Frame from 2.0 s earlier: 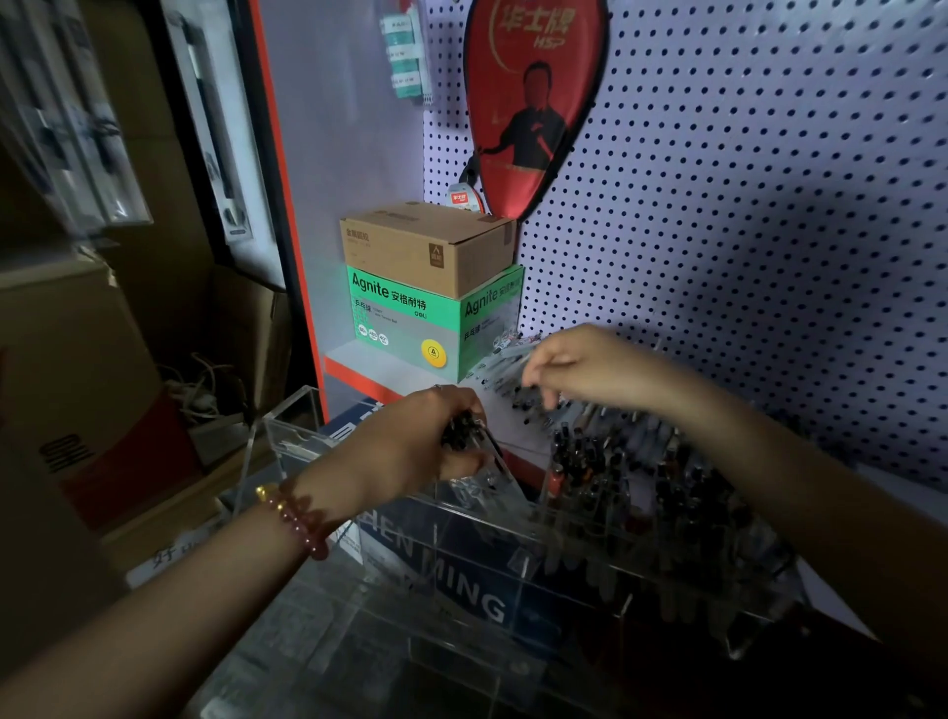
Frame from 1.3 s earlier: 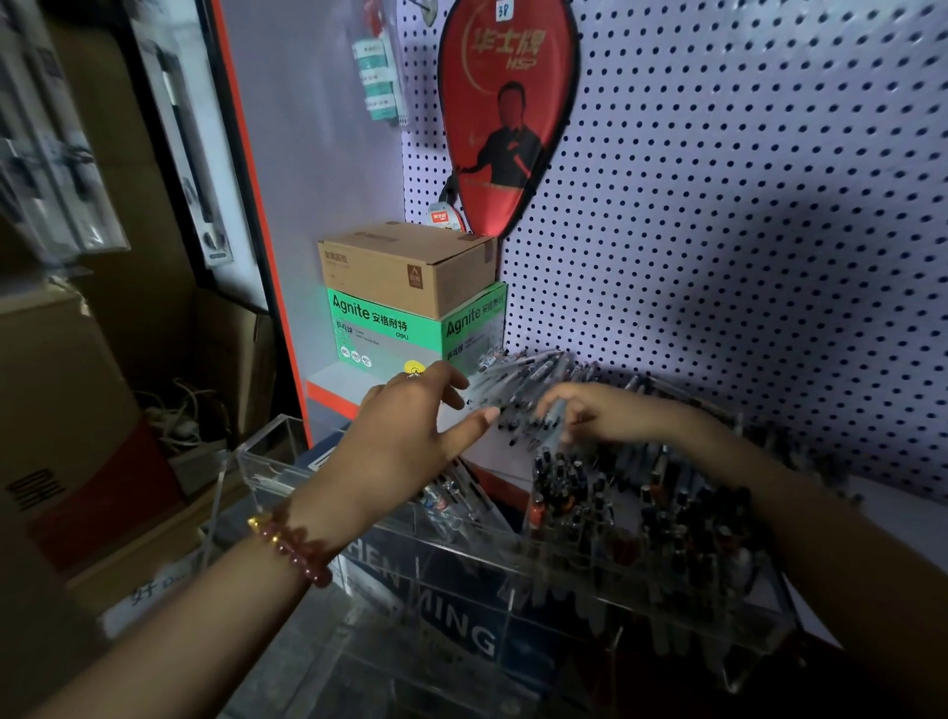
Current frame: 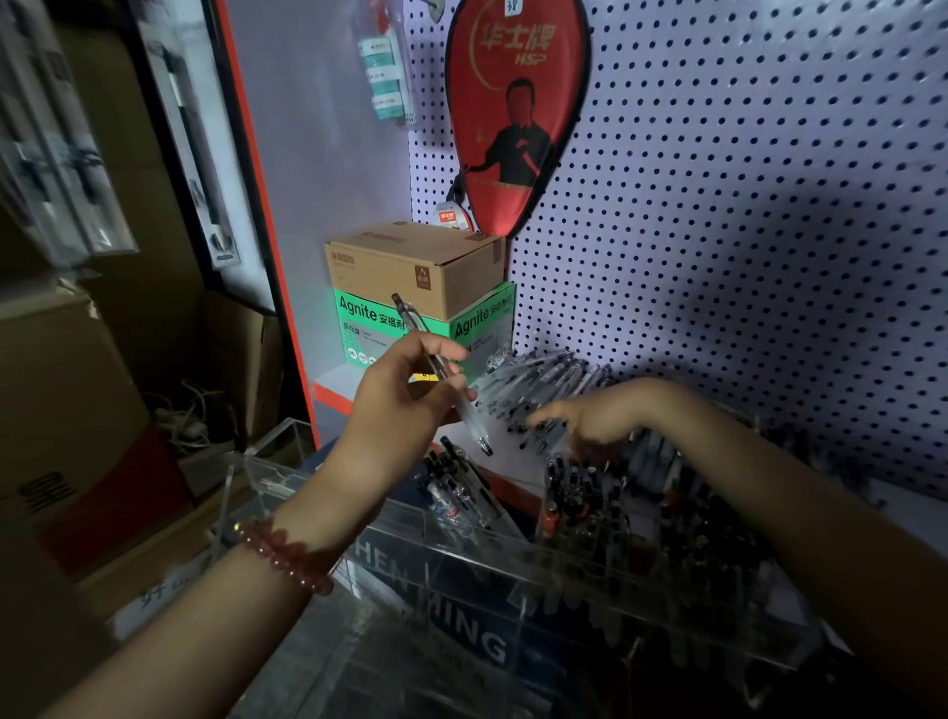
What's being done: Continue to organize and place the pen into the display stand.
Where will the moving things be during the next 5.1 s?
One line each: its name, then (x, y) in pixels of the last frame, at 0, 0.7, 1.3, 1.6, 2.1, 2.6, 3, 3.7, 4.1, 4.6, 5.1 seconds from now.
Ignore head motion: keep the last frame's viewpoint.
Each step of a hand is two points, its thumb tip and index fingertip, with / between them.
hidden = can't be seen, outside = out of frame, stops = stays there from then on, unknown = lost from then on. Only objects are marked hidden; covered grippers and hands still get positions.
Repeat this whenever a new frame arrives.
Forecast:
clear pen with black ends: (441, 374) (439, 368) (463, 336) (480, 345) (494, 449) (488, 479) hidden hidden hidden hidden hidden
translucent gel pen: hidden (457, 293) (473, 323) (490, 336) (500, 449) (495, 482) hidden hidden hidden hidden hidden
clear pen with dark clicker: hidden hidden hidden hidden hidden hidden hidden hidden hidden (577, 424) (499, 344)
left hand: (458, 376)/(467, 358) (420, 319)/(461, 337) (472, 381)/(483, 314) (486, 401)/(461, 302) (485, 515)/(483, 422) (488, 497)/(474, 447) (513, 507)/(479, 440) (488, 478)/(497, 470) (515, 457)/(504, 447) (487, 404)/(497, 431) (455, 354)/(480, 313)
right hand: (570, 458)/(523, 423) (480, 315)/(498, 322) (434, 294)/(436, 312) (464, 304)/(462, 325) (462, 423)/(491, 429) (469, 491)/(498, 487) (451, 458)/(478, 469) (614, 425)/(582, 404) (593, 422)/(569, 410) (589, 416)/(580, 420) (511, 357)/(530, 341)

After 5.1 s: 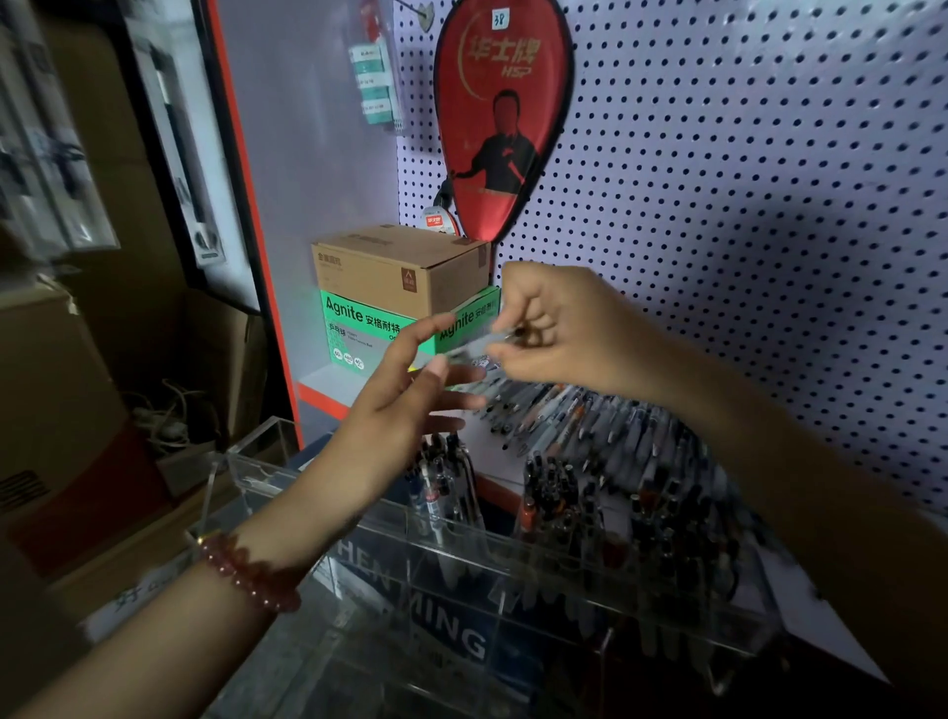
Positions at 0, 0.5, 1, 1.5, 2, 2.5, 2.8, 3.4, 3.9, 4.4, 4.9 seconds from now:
clear pen with dark clicker: (481, 345) (429, 381) (431, 376) (419, 369) (421, 359) (466, 356) (510, 384) (469, 470) hidden hidden hidden
frosted pen with label: hidden hidden (548, 439) (569, 359) (443, 364) (470, 345) (504, 387) (465, 485) (470, 496) stops
left hand: (439, 354)/(464, 316) (439, 372)/(461, 361) (442, 378)/(460, 370) (427, 372)/(450, 369) (451, 356)/(480, 362) (464, 398)/(464, 368) (493, 451)/(450, 372) (479, 479)/(465, 427) (436, 383)/(443, 390) (441, 381)/(452, 391) (423, 350)/(441, 336)
right hand: (493, 358)/(511, 343) (532, 410)/(511, 401) (549, 455)/(540, 442) (569, 379)/(563, 373) (463, 397)/(435, 394) (446, 299)/(438, 329) (491, 317)/(517, 350) (462, 428)/(472, 446) (503, 359)/(494, 351) (505, 348)/(492, 351) (461, 386)/(427, 373)

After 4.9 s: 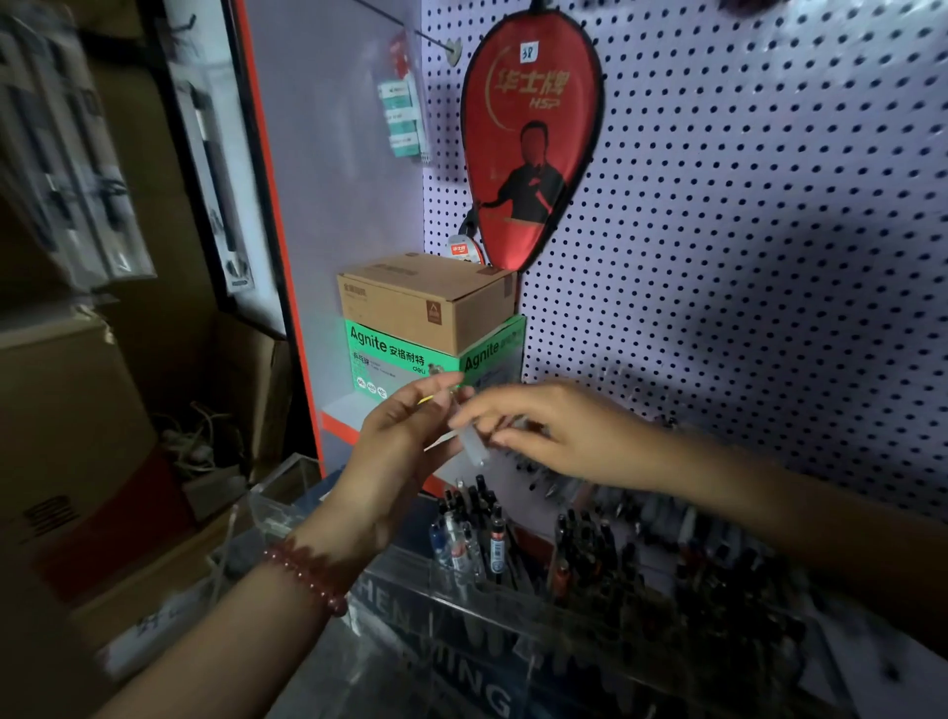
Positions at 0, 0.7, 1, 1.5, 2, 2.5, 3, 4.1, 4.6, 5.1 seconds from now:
bunch of black-topped pens: (474, 537) (474, 537) (474, 537) (474, 537) (474, 537) (482, 537) (482, 533) (486, 543) (492, 530) (482, 541)
frosted pen with dark clicker: (464, 427) (423, 416) (419, 421) (400, 415) (457, 385) (508, 432) (518, 522) (522, 533) (517, 522) hidden
white gel pen: hidden hidden (508, 364) (411, 430) (467, 386) (515, 441) (524, 526) (528, 536) (523, 526) hidden
left hand: (449, 392)/(467, 377) (417, 378)/(433, 370) (415, 382)/(427, 370) (414, 393)/(409, 365) (485, 425)/(449, 412) (526, 532)/(513, 495) (514, 545)/(510, 506) (529, 546)/(517, 532) (529, 546)/(512, 480) (472, 429)/(482, 436)
right hand: (489, 432)/(453, 419) (520, 419)/(500, 421) (531, 356)/(493, 338) (426, 456)/(400, 457) (433, 342)/(443, 381) (475, 382)/(494, 407) (495, 523)/(493, 486) (514, 505)/(509, 505) (522, 514)/(501, 508) (560, 419)/(539, 412)

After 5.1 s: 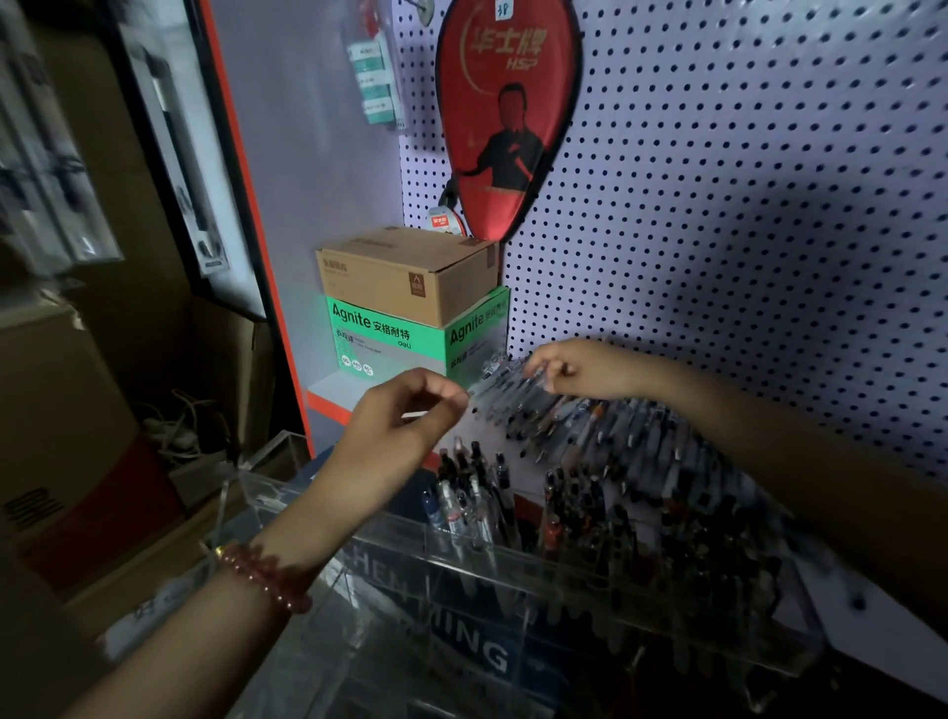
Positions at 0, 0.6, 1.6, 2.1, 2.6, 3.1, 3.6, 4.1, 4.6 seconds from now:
bunch of black-topped pens: (470, 504) (470, 504) (470, 504) (470, 504) (470, 504) (470, 504) (470, 504) (480, 510) (487, 514)
gray pen with black clicker: hidden (492, 348) (440, 401) (419, 401) (432, 389) (472, 358) (546, 422) (500, 505) (502, 508)
frosted gel pen: hidden hidden hidden (557, 345) (437, 386) (481, 349) (554, 425) (508, 509) (513, 512)
left hand: (461, 395)/(470, 402) (451, 371)/(466, 367) (445, 367)/(468, 357) (423, 371)/(452, 360) (435, 351)/(487, 373) (479, 365)/(481, 361) (530, 501)/(502, 393) (481, 511)/(505, 444) (501, 467)/(491, 436)
right hand: (547, 386)/(525, 380) (515, 336)/(492, 328) (544, 397)/(519, 390) (560, 335)/(541, 341) (452, 424)/(404, 416) (516, 314)/(525, 304) (537, 341)/(547, 373) (463, 454)/(478, 456) (503, 469)/(513, 481)

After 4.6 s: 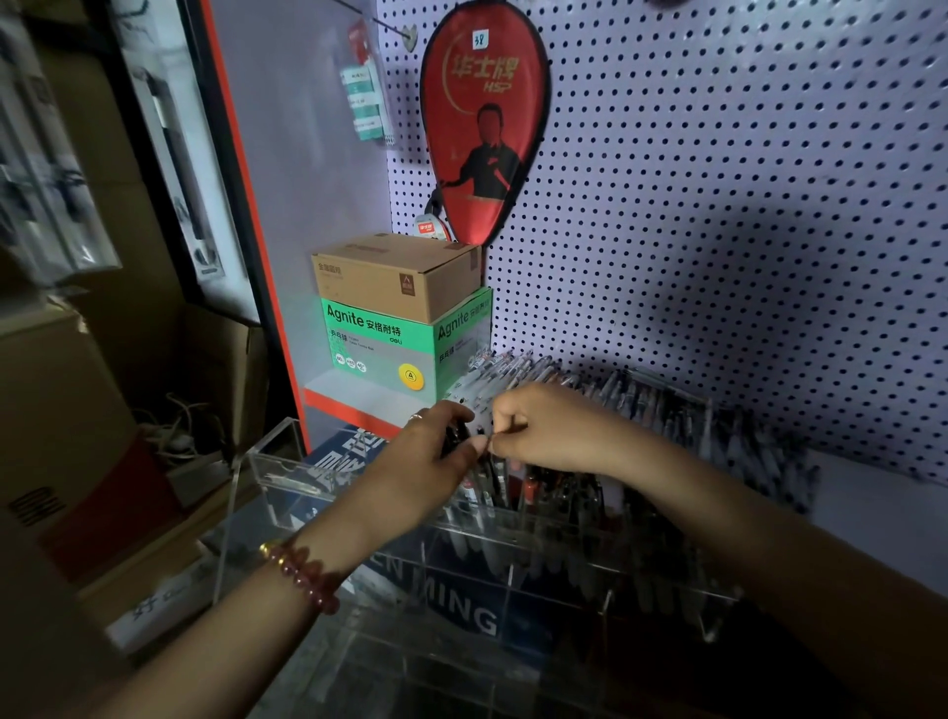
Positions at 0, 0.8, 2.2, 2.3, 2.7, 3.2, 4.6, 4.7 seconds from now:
clear acrylic display stand: (483, 581) (479, 605) (511, 605) (511, 605) (520, 593) stops
left hand: (485, 437)/(476, 412) (414, 520)/(401, 466) (431, 510)/(420, 515) (448, 503)/(420, 510) (473, 394)/(472, 424) (464, 408)/(488, 415) (446, 360)/(459, 351) (443, 359)/(459, 349)
right hand: (487, 438)/(496, 447) (450, 476)/(455, 470) (486, 523)/(503, 514) (474, 531)/(504, 518) (549, 374)/(534, 377) (528, 393)/(515, 381) (536, 375)/(518, 371) (542, 381)/(511, 378)

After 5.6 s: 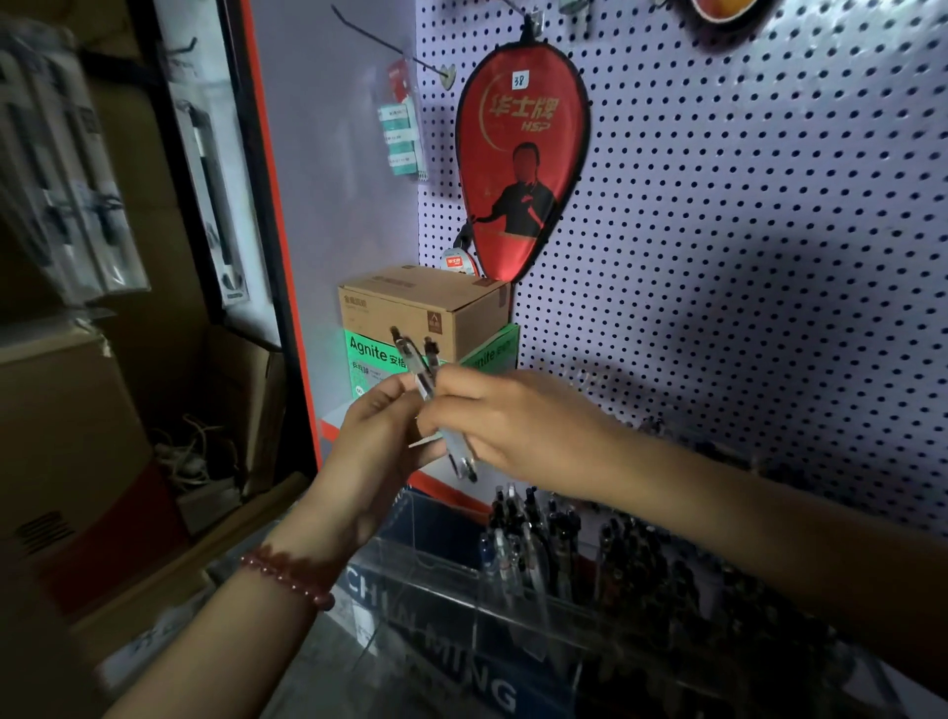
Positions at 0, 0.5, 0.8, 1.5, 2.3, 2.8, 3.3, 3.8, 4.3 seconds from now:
gray pen with silver tip: (431, 403) (385, 443) (377, 433) (423, 469) (409, 542) stops
gray gel pen with black top: (450, 412) (406, 450) (407, 435) (433, 467) (435, 538) stops
white translucent pen: hidden hidden hidden hidden hidden (562, 448) (482, 395) (410, 390) (412, 399)
left hand: (431, 389)/(452, 384) (399, 429)/(420, 432) (400, 426)/(406, 426) (448, 480)/(439, 459) (434, 459)/(428, 474) (433, 424)/(452, 444) (446, 380)/(470, 354) (421, 401)/(453, 393) (409, 401)/(404, 381)
right hand: (467, 423)/(428, 426) (411, 390)/(423, 365) (370, 380)/(430, 335) (395, 444)/(423, 412) (507, 409)/(494, 408) (575, 455)/(563, 447) (495, 401)/(490, 393) (575, 452)/(526, 451) (541, 373)/(534, 375)

